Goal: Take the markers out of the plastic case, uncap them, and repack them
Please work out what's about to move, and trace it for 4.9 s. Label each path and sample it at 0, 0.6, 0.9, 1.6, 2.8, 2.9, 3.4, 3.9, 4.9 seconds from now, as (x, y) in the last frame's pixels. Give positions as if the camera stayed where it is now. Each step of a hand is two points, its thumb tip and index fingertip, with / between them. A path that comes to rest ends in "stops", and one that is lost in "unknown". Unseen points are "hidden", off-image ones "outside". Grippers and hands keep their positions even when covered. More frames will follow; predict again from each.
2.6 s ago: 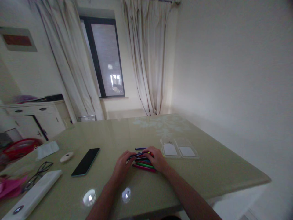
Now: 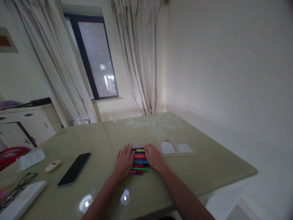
clear plastic marker case: (177, 146) (177, 146) (177, 146) (177, 146) (177, 146) (177, 146) (177, 146) (177, 147) (148, 152)
magenta marker: (135, 173) (142, 175) (145, 173) (141, 172) (139, 172) (140, 172) (147, 174) (136, 167) (122, 159)
green marker: (138, 169) (142, 171) (147, 170) (141, 169) (139, 168) (140, 169) (139, 166) (139, 164) (121, 154)
bunch of colored markers: (140, 158) (141, 158) (137, 156) (141, 158) (138, 158) (138, 158) (137, 157) (131, 155) (111, 153)
left hand: (133, 153)/(133, 146) (136, 153)/(136, 147) (149, 162)/(146, 150) (136, 149)/(137, 145) (133, 145)/(136, 144) (135, 147)/(136, 144) (151, 158)/(149, 148) (140, 153)/(138, 145) (116, 146)/(113, 141)
right hand: (145, 147)/(142, 149) (142, 144)/(139, 145) (143, 142)/(141, 147) (145, 144)/(141, 147) (141, 147)/(142, 150) (142, 147)/(142, 150) (149, 141)/(146, 141) (167, 139)/(174, 134) (145, 149)/(145, 148)

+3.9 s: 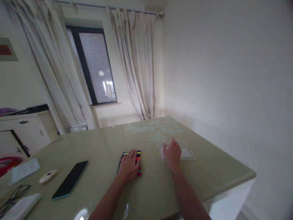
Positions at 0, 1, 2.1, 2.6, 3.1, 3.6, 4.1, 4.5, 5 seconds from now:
clear plastic marker case: (176, 152) (148, 158) stops
magenta marker: (136, 175) (121, 166) (130, 156) (131, 157) (129, 155) (133, 153) (134, 153) (135, 152) (138, 156)
green marker: (139, 171) (119, 161) (107, 172) stops
bunch of colored markers: (130, 161) (110, 161) (107, 161) stops
left hand: (139, 159)/(137, 151) (115, 153)/(112, 148) (129, 159)/(130, 157) (131, 162)/(131, 159) (127, 160)/(126, 159) (128, 161)/(127, 157) (128, 161)/(130, 160) (132, 163)/(132, 160) (135, 173)/(133, 161)
right hand: (166, 144)/(173, 139) (144, 154)/(144, 154) (129, 158)/(128, 157) (136, 150)/(136, 149) (136, 152)/(135, 147) (138, 149)/(139, 147) (136, 151)/(136, 148) (136, 150)/(136, 148) (137, 150)/(136, 151)

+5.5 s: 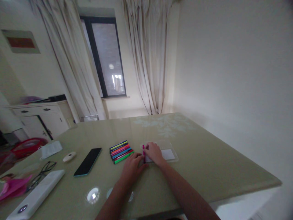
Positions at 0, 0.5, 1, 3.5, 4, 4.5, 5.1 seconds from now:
green marker: (124, 158) (127, 156) (128, 156) (147, 146) (147, 146) (148, 149) (147, 154)
left hand: (146, 164)/(146, 158) (127, 154)/(127, 152) (130, 156)/(131, 156) unknown
right hand: (145, 149)/(145, 149) (148, 146)/(146, 147) (147, 146)/(146, 147) (147, 141)/(146, 141) (147, 141)/(146, 141) (147, 144)/(146, 144) (146, 151)/(146, 149)

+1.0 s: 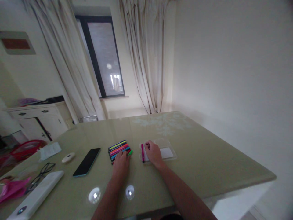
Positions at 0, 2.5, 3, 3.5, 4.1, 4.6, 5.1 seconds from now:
green marker: (126, 156) (145, 145) (145, 145) (146, 148) (145, 153) stops
right hand: (146, 145)/(145, 146) (145, 140)/(145, 141) (145, 140)/(145, 140) (146, 144)/(145, 144) (145, 150)/(145, 148) (146, 151)/(144, 149) (146, 159)/(143, 154)

